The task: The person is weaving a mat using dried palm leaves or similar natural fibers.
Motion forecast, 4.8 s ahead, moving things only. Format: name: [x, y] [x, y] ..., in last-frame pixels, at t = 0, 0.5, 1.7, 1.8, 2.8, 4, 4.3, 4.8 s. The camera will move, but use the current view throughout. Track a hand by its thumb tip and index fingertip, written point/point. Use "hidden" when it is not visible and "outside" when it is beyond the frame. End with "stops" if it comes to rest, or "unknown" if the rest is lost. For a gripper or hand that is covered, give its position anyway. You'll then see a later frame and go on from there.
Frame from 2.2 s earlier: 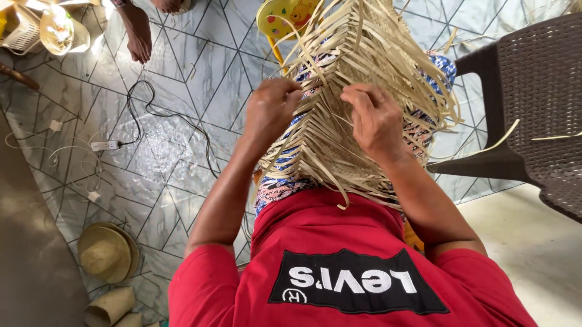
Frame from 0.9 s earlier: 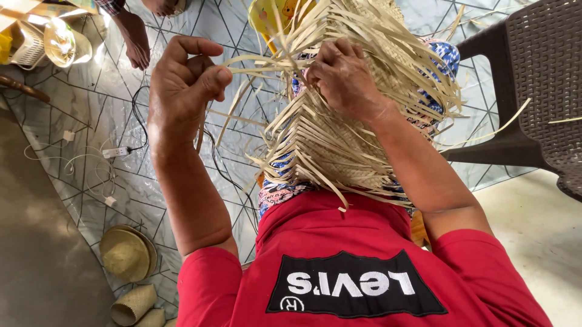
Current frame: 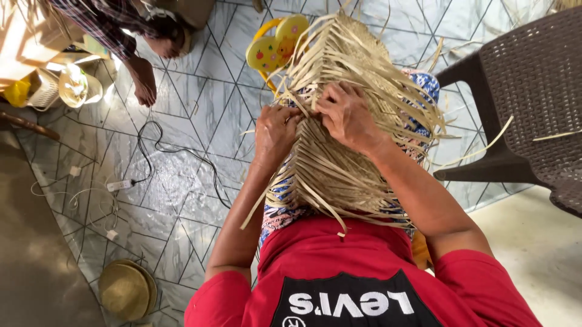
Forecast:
partly woven palm-leaf mat: [346, 123] [347, 120] [347, 127] [347, 127] [348, 131] [350, 134] [350, 126] [348, 122]
left hand: [299, 119]/[298, 114] [297, 122]/[293, 121] [278, 129]/[281, 126] [292, 128]/[286, 124] [308, 118]/[303, 119] [219, 224]/[213, 233] [283, 160]/[281, 159] [304, 120]/[303, 114]
right hand: [323, 108]/[322, 109] [318, 108]/[312, 103] [302, 97]/[304, 97] [303, 97]/[305, 101] outside [314, 104]/[305, 84] [307, 96]/[304, 93] [315, 101]/[307, 98]

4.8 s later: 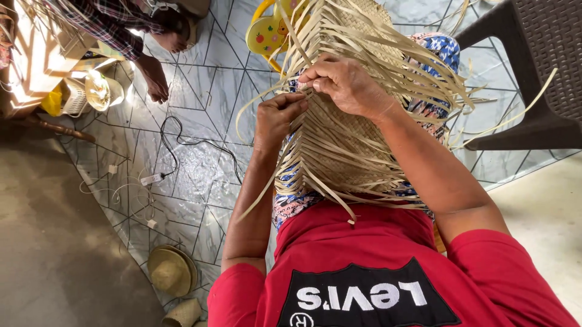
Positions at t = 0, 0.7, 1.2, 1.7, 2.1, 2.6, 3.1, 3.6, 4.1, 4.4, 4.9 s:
partly woven palm-leaf mat: [353, 100] [352, 102] [351, 104] [350, 107] [351, 108] [351, 109] [350, 111] [350, 108] [346, 109] stops
left hand: [305, 105]/[304, 97] [304, 104]/[307, 106] [304, 108]/[304, 103] [303, 111]/[300, 105] [294, 114]/[299, 110] [298, 106]/[301, 109] [310, 107]/[311, 108] [310, 111]/[310, 112] [311, 116]/[312, 112] [310, 114]/[312, 114] [307, 112]/[308, 110]
right hand: [313, 82]/[304, 81] [318, 73]/[323, 75] [316, 105]/[330, 109] [313, 111]/[324, 110] [300, 87]/[304, 90] [290, 87]/[297, 84] [321, 93]/[313, 87] [321, 93]/[310, 91] [305, 94]/[311, 95] [300, 100]/[308, 97] [291, 92]/[296, 94]

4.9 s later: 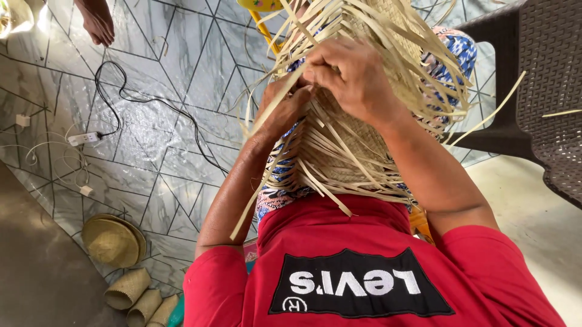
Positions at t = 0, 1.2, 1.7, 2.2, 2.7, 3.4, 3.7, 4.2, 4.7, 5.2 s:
partly woven palm-leaf mat: [356, 98] [357, 95] [360, 95] [364, 91] [366, 93] [369, 89] [368, 89] [365, 92] stops
left hand: [311, 93]/[312, 90] [312, 90]/[311, 96] [317, 90]/[316, 90] [318, 88]/[322, 85] [320, 91]/[323, 90] [316, 86]/[310, 88] [319, 84]/[317, 86] [319, 81]/[316, 86] [318, 82]/[317, 85] [315, 82]/[310, 85]
right hand: [304, 69]/[310, 73] [304, 69]/[312, 77] [334, 114]/[329, 116] [353, 104]/[360, 114] [329, 106]/[334, 101] [333, 88]/[336, 80] [337, 86]/[338, 76] [341, 93]/[337, 94] unknown

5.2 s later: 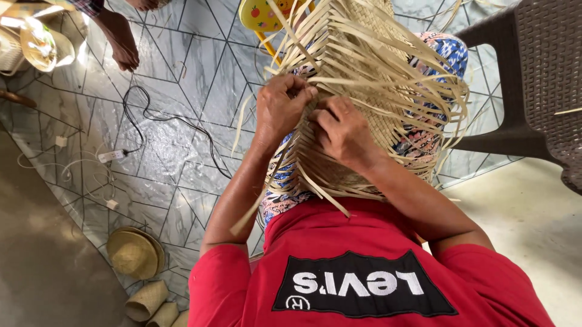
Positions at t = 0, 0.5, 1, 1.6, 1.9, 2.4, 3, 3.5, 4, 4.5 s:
left hand: [312, 89]/[306, 92] [176, 20]/[183, 29] [306, 104]/[304, 101] [301, 98]/[299, 93] [281, 99]/[271, 89] [314, 104]/[307, 91] [317, 93]/[316, 100] [284, 153]/[300, 115] [103, 204]/[123, 217] [293, 101]/[287, 92]
right hand: [310, 120]/[313, 116] [317, 127]/[315, 122] [328, 78]/[319, 77] [323, 84]/[323, 85] [326, 86]/[322, 82] [319, 91]/[330, 89] [300, 143]/[302, 141] [353, 93]/[345, 89] [320, 87]/[315, 82] [317, 88]/[310, 83]

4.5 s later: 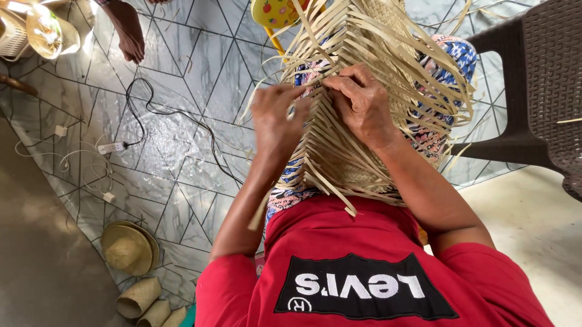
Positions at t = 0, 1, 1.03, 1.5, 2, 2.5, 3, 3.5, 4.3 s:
left hand: [307, 99]/[302, 90] [318, 99]/[319, 96] [319, 100]/[319, 97] [322, 99]/[323, 97] [322, 99]/[322, 96] [317, 100]/[319, 100] [321, 100]/[321, 100] [323, 107]/[321, 106] [319, 107]/[321, 93]
right hand: [332, 88]/[326, 82] [319, 67]/[329, 69] [318, 70]/[330, 71] [327, 96]/[341, 102] [329, 102]/[341, 107] [330, 107]/[346, 108] [343, 99]/[343, 88] [320, 70]/[329, 78] [334, 101]/[345, 107]

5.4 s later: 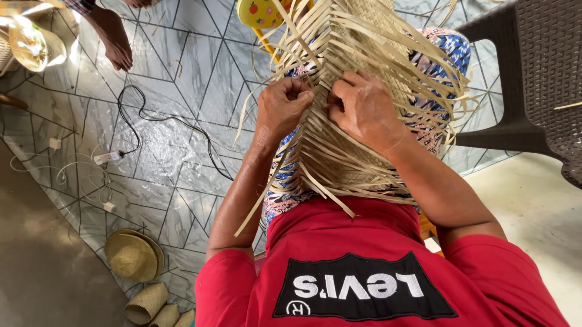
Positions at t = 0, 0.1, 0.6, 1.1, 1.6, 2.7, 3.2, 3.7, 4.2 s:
right hand: [334, 103]/[339, 98] [332, 96]/[335, 97] [318, 91]/[323, 90] [318, 93]/[325, 92] [301, 75]/[308, 78] [300, 80]/[304, 77] [320, 104]/[319, 105] outside/[427, 32] [332, 106]/[345, 109]

